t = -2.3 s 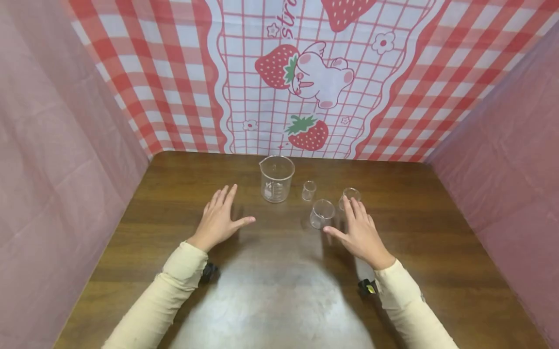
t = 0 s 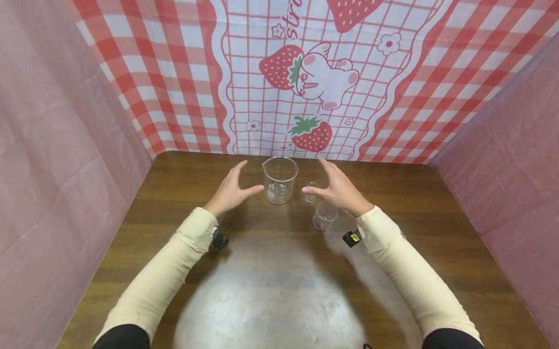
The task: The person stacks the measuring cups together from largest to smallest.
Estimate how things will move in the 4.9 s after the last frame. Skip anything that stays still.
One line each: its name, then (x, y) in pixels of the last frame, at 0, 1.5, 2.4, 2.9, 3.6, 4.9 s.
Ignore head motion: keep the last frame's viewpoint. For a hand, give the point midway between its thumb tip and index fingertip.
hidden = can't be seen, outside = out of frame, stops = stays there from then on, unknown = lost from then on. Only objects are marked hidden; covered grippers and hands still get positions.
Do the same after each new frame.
left hand: (260, 173) (267, 167) (275, 170) (279, 173) unknown
right hand: (316, 173) (298, 171) (291, 173) (290, 174) (290, 173) (293, 168)

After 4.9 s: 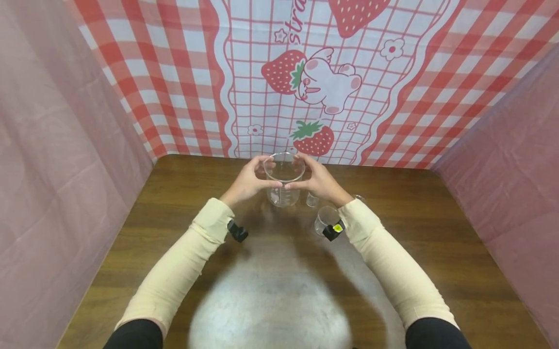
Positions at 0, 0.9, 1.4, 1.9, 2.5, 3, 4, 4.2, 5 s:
large glass beaker: (284, 178) (287, 191) (289, 205) (289, 223) (292, 234) (290, 240) stops
left hand: (282, 171) (285, 184) (288, 199) (289, 216) (292, 229) (291, 234) (291, 238) stops
right hand: (294, 172) (298, 185) (301, 200) (301, 218) (304, 230) (301, 235) (303, 240) stops

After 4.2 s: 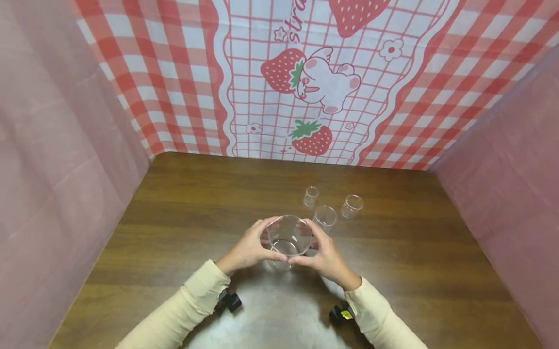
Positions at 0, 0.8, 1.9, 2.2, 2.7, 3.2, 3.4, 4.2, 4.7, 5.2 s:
right hand: (300, 239) (300, 239) (306, 230) (311, 220) (320, 210) (324, 204) (326, 202) (327, 212) stops

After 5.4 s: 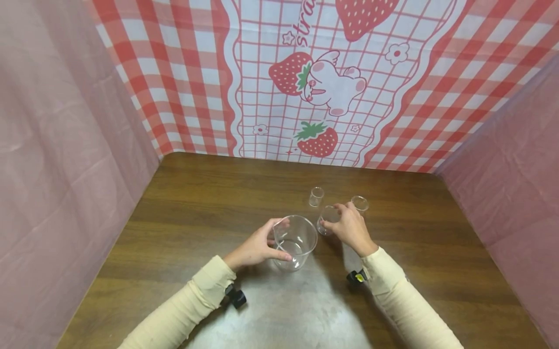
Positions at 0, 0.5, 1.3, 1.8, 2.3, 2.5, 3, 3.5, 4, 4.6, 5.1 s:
medium glass beaker: (328, 220) (330, 215) (334, 207) (335, 201) (333, 197) (330, 198) (323, 203) (315, 208) (310, 211) (305, 218) (301, 227)
right hand: (332, 214) (333, 209) (336, 200) (336, 195) (334, 194) (332, 193) (324, 200) (315, 205) (310, 209) (304, 216) (300, 224)

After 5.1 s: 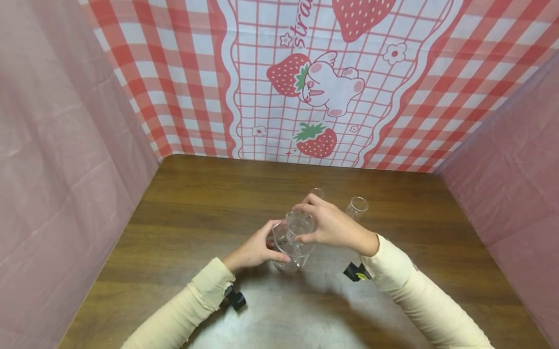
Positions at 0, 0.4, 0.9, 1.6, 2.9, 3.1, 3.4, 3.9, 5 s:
medium glass beaker: (300, 228) (297, 234) (294, 239) (291, 243) (291, 251) stops
right hand: (299, 225) (297, 232) (295, 236) (290, 240) (290, 246) (291, 245) (292, 245) (288, 242) (290, 235)

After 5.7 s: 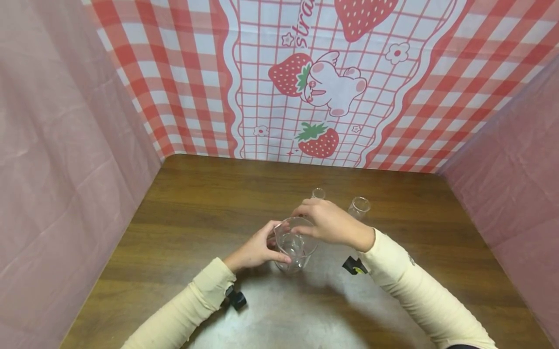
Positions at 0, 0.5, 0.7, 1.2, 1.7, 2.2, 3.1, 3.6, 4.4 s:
right hand: (298, 224) (303, 218) (305, 216) (310, 211) (315, 207) (322, 202) (337, 197) (342, 196) (348, 195)

